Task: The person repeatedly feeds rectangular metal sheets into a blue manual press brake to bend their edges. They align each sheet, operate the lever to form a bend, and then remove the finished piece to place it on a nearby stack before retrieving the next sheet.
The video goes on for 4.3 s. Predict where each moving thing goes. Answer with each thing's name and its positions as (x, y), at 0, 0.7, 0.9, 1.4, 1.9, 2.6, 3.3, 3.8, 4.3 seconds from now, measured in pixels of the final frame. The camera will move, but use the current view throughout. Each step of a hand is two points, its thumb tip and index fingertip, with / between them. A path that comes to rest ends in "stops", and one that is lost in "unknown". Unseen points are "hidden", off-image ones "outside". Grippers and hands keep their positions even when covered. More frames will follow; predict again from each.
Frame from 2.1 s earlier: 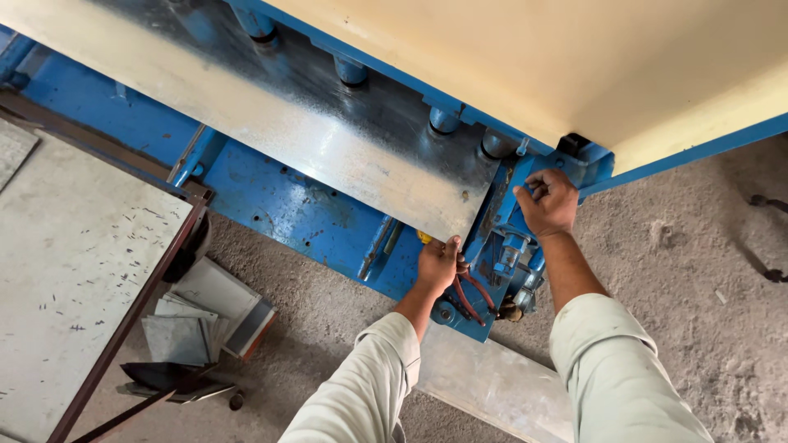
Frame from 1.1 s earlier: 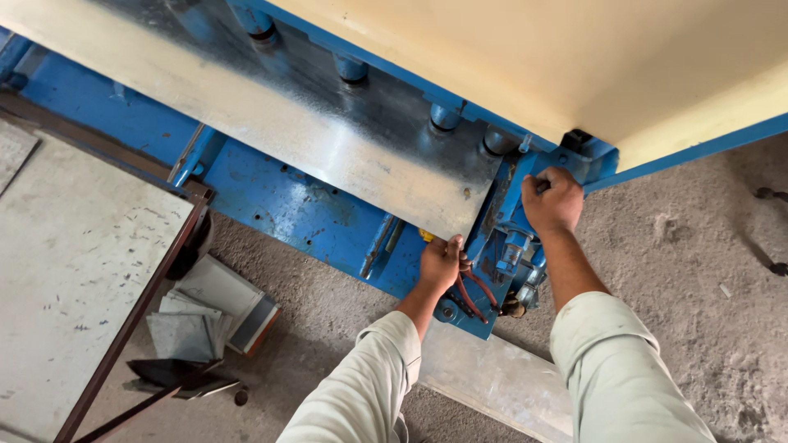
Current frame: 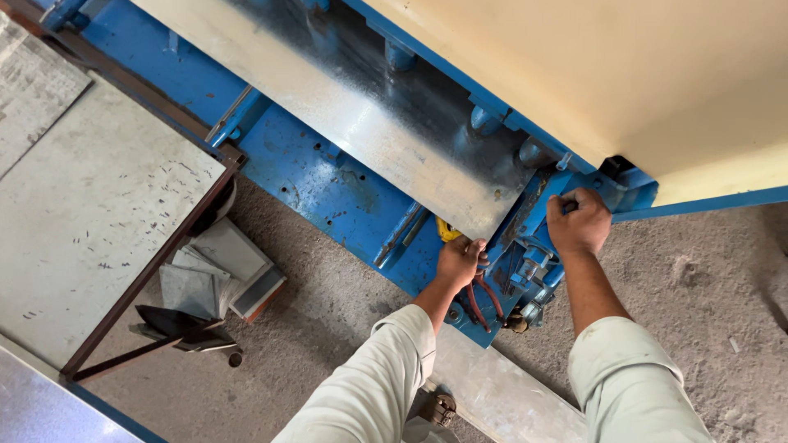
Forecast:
long galvanized metal sheet: (345, 98) (363, 114) (363, 116) (363, 115) (360, 115) stops

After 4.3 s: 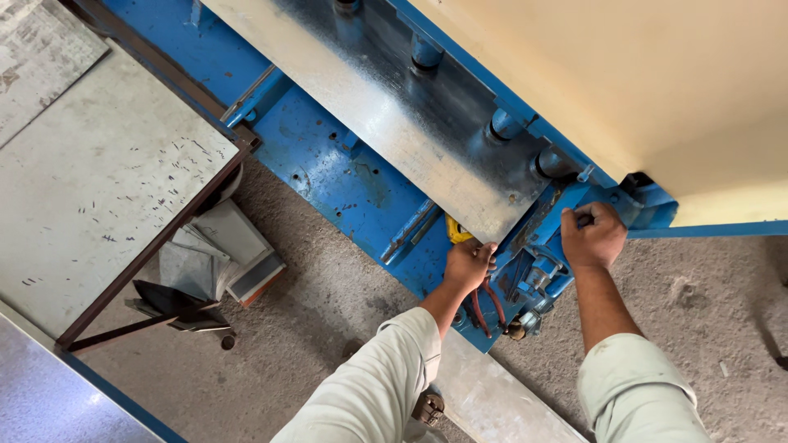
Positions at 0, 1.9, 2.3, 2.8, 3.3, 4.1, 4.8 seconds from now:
long galvanized metal sheet: (379, 105) (269, 252) (299, 361) outside outside outside outside
left hand: (495, 244)/(495, 246) (348, 393)/(363, 398) outside outside outside outside outside
right hand: (567, 210)/(576, 221) (472, 348)/(465, 351) outside outside outside outside outside

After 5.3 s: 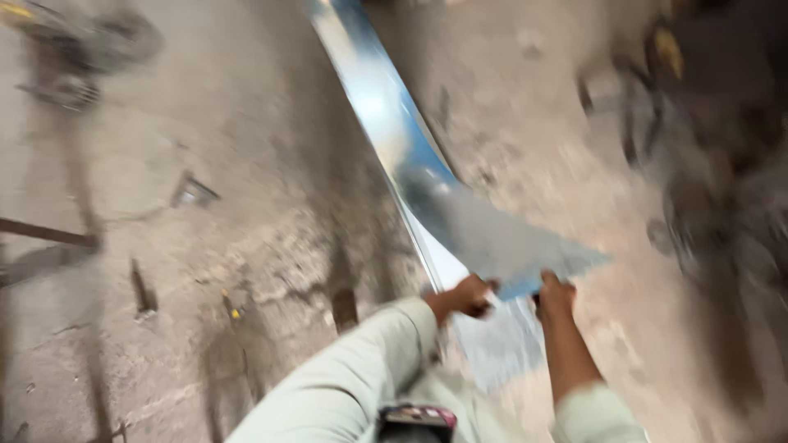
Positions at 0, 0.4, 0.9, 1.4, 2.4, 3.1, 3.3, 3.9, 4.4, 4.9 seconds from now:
long galvanized metal sheet: (419, 166) (386, 121) stops
left hand: (500, 310)/(501, 293) (376, 315)/(370, 310) (324, 268)/(325, 257) (292, 145)/(287, 144) (199, 23)/(192, 30) outside outside outside outside outside
right hand: (544, 268)/(543, 279) (595, 422)/outside (465, 231)/(469, 225) (436, 169)/(441, 164) outside outside outside outside outside outside

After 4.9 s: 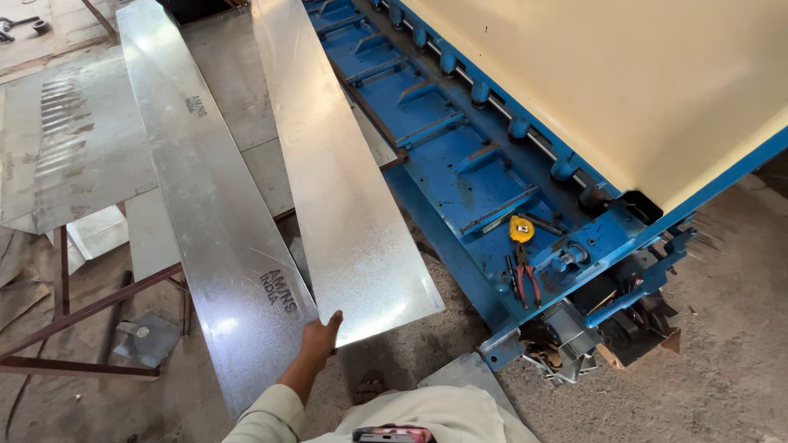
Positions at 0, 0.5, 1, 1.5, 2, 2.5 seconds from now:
long galvanized metal sheet: (335, 160) (337, 155) (347, 161) (346, 150) (358, 148) (384, 139)
left hand: (341, 313)/(335, 331) (351, 313)/(341, 327) (355, 313)/(348, 334) (363, 310)/(358, 327) (395, 309)/(387, 312) (424, 301)/(415, 311)
right hand: (562, 431)/(569, 426) (522, 376)/(528, 370) (579, 348)/(539, 339) (595, 356)/(551, 342) (568, 368)/(542, 358) (540, 364)/(524, 355)

